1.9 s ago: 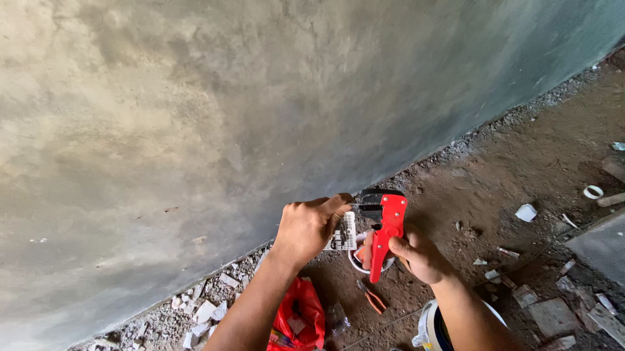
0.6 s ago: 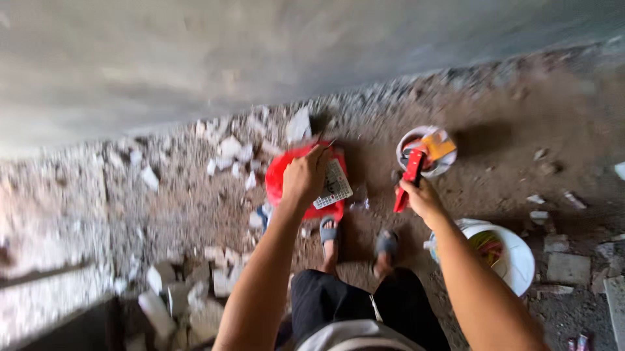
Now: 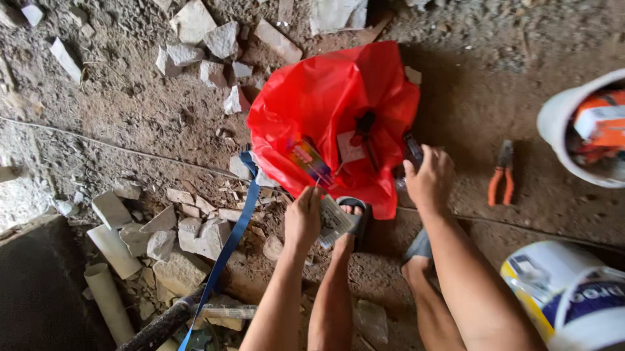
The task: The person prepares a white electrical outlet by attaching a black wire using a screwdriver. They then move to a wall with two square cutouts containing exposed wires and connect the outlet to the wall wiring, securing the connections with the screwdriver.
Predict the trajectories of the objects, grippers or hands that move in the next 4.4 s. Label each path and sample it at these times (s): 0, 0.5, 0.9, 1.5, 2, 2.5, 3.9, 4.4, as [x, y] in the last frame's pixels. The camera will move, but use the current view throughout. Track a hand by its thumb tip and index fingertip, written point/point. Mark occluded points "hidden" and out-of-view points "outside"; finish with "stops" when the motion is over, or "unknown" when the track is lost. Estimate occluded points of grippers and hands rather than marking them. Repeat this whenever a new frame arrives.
white electrical outlet: [333, 220] [369, 245] [393, 250] [428, 234] [452, 220] [471, 218] [462, 219] [453, 236]
screwdriver with red and black handle: [412, 154] [447, 159] [441, 248] [472, 251] [502, 245] [528, 251] [514, 259] [508, 268]
black wire: [332, 182] [355, 204] hidden hidden hidden hidden hidden hidden
left hand: [317, 190]/[320, 193] [353, 212]/[355, 212] [364, 219]/[373, 221] [380, 244]/[390, 227] [433, 244]/[429, 235] [459, 248]/[461, 238] [449, 238]/[435, 216] [447, 266]/[440, 202]
right hand: [404, 162]/[424, 148] [438, 162]/[447, 158] [435, 251]/[410, 244] [447, 249]/[455, 245] [469, 236]/[479, 238] [493, 241]/[516, 232] [479, 240]/[500, 235] [466, 250]/[483, 245]

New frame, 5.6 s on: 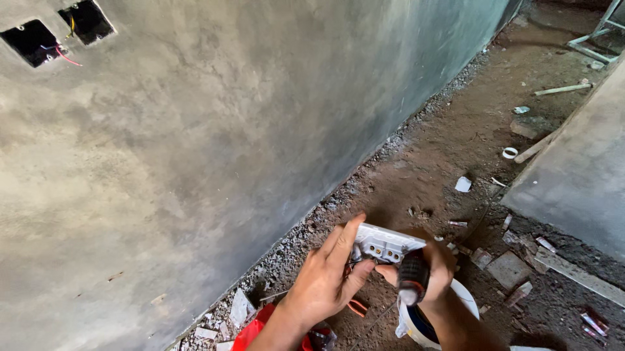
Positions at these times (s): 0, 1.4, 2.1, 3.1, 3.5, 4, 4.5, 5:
white electrical outlet: [386, 246] [368, 247] [360, 243] [349, 249] [338, 243] [333, 231] [330, 228] [335, 230]
screwdriver with red and black handle: [413, 271] [414, 266] [485, 220] [388, 233] [362, 225] [356, 207] [349, 206] [364, 201]
black wire: [278, 293] [279, 274] [273, 278] [260, 282] [257, 281] [256, 277] stops
left hand: [373, 267]/[357, 212] [371, 269]/[362, 241] [363, 265]/[350, 236] [354, 272]/[339, 246] [347, 263]/[334, 236] [339, 250]/[323, 229] [338, 246]/[320, 224] [340, 250]/[325, 230]
right hand: [381, 266]/[403, 236] [382, 279]/[400, 229] [499, 244]/[530, 149] [419, 248]/[410, 175] [385, 246]/[368, 194] [370, 230]/[361, 164] [364, 227]/[351, 177] [370, 205]/[375, 159]

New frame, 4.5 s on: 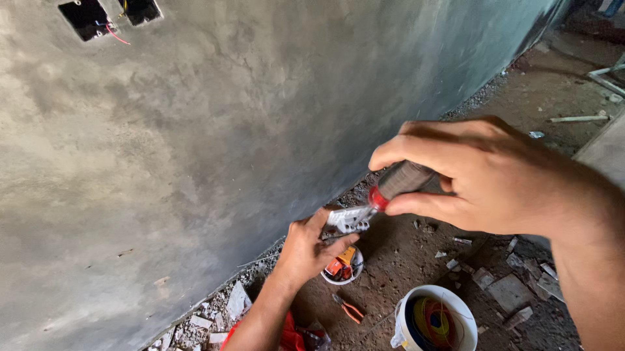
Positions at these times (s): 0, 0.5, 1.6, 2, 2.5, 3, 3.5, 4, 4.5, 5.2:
white electrical outlet: [349, 220] [353, 223] [350, 220] [351, 219] [353, 219] [348, 217] [336, 217] [359, 226] [366, 208] [357, 221]
screwdriver with red and black handle: [384, 194] [392, 194] [389, 182] [394, 180] [397, 183] [394, 174] [394, 193] [380, 199] [425, 189] [426, 213]
black wire: [269, 258] [269, 255] [266, 253] [267, 252] [268, 251] [260, 249] [255, 244] [257, 230] [288, 189] [268, 201]
left hand: [355, 238]/[339, 215] [357, 242]/[343, 222] [351, 239]/[341, 214] [352, 238]/[343, 214] [354, 239]/[345, 212] [349, 236]/[341, 210] [340, 237]/[333, 208] [360, 246]/[353, 210] [350, 240]/[320, 206] [357, 245]/[348, 206]
right hand: [397, 215]/[389, 167] [398, 198]/[407, 155] [401, 191]/[401, 149] [400, 188]/[405, 146] [399, 180]/[406, 137] [403, 172]/[411, 138] [410, 208]/[407, 175] [383, 231]/[374, 199] [395, 225]/[405, 203] [390, 238]/[401, 220]

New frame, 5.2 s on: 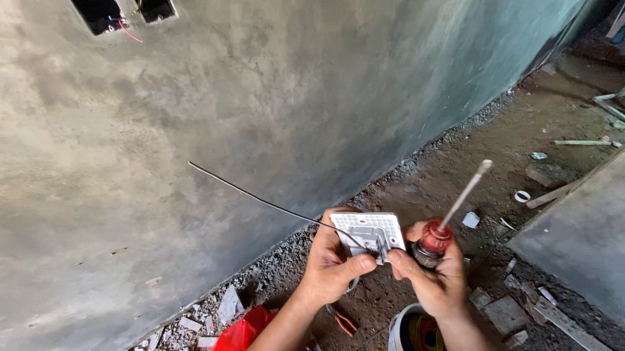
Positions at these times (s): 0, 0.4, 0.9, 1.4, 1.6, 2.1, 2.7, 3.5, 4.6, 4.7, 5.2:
white electrical outlet: [368, 235] [331, 223] [328, 221] [316, 218] [316, 220] [319, 224] [327, 224] [331, 224] [337, 227] [338, 230] [361, 242]
screwdriver with red and black handle: [439, 231] [429, 247] [428, 246] [408, 245] [409, 246] [409, 252] [414, 249] [422, 252] [427, 252] [429, 253] [441, 208]
black wire: [278, 208] [270, 166] [261, 162] [260, 149] [258, 149] [274, 150] [285, 150] [277, 147] [292, 153] [294, 153] [303, 179]
left hand: [369, 260]/[360, 219] [313, 222]/[323, 188] [316, 221]/[322, 191] [305, 214]/[312, 191] [306, 219]/[311, 195] [310, 221]/[316, 198] [319, 224]/[322, 203] [332, 236]/[327, 206] [336, 240]/[332, 209] [339, 242]/[334, 208] [350, 241]/[351, 219]
right hand: [400, 255]/[413, 237] [447, 270]/[451, 238] [453, 278]/[449, 241] [427, 272]/[420, 252] [429, 271]/[417, 254] [430, 274]/[412, 263] [420, 273]/[428, 243] [427, 271]/[434, 244] [426, 270]/[428, 239] [430, 272]/[426, 243] [421, 234]/[429, 236]

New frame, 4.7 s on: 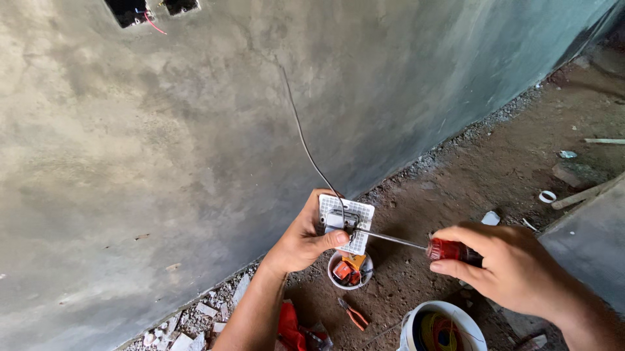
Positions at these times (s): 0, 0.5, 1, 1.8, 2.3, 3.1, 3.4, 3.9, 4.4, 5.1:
white electrical outlet: [347, 223] [369, 236] [384, 237] [381, 232] [345, 223] [255, 129] [265, 149] [245, 145] [231, 135] [226, 133]
screwdriver with red and black handle: [437, 250] [451, 205] [416, 208] [416, 200] [368, 191] [289, 121] [297, 139] [301, 119] [290, 121] [289, 137]
black wire: [305, 146] [313, 172] [322, 186] [340, 166] [330, 155] [310, 107] [308, 101] [254, 95] [239, 83] [225, 76]
left hand: [347, 235]/[342, 202] [358, 235]/[360, 213] [365, 226]/[352, 202] [373, 244]/[359, 207] [344, 226]/[332, 197] [238, 153]/[224, 134] [272, 154]/[250, 132] [248, 149]/[229, 138] [231, 137]/[215, 131] [228, 136]/[214, 130]
right hand: [438, 268]/[435, 239] [430, 230]/[438, 232] [390, 231]/[402, 226] [389, 219]/[398, 214] [353, 205]/[351, 188] [270, 135]/[276, 126] [277, 148]/[283, 138] [313, 129]/[298, 111] [307, 132]/[293, 111] [295, 147]/[295, 128]

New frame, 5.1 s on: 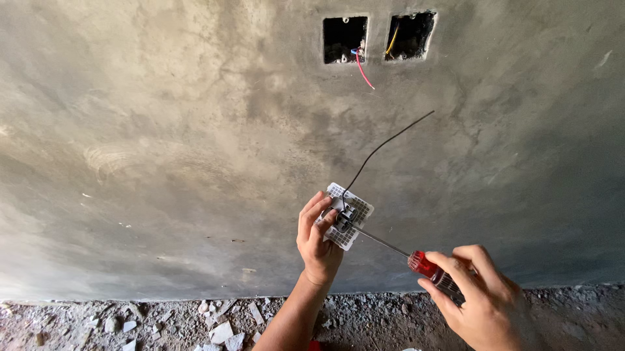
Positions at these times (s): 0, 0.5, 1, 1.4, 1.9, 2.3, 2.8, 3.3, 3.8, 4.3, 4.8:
white electrical outlet: [346, 215] [353, 222] [356, 224] [356, 229] [382, 241] [381, 254] [381, 253] [339, 213] [242, 100] [251, 92] [232, 78]
screwdriver with red and black handle: [419, 261] [424, 277] [424, 280] [461, 266] [451, 258] [453, 280] [451, 270] [415, 203] [489, 159] [460, 103] [453, 95]
black wire: [381, 146] [396, 150] [404, 153] [416, 168] [469, 187] [485, 207] [476, 196] [405, 148] [306, 72] [310, 83] [309, 76]
left hand: [346, 216]/[335, 210] [359, 224]/[342, 219] [363, 227]/[345, 222] [365, 230]/[343, 218] [394, 251]/[368, 233] [384, 260]/[365, 256] [378, 250]/[361, 243] [350, 207]/[315, 188] [258, 103]/[226, 71] [264, 104]/[241, 69] [249, 85]/[227, 56]
right hand: [421, 283]/[434, 254] [419, 298]/[426, 259] [421, 298]/[421, 261] [449, 275]/[461, 267] [406, 265]/[426, 258] [403, 274]/[426, 271] [408, 279]/[423, 262] [370, 220]/[378, 194] [445, 159]/[457, 148] [422, 110]/[428, 98] [418, 105]/[422, 92]

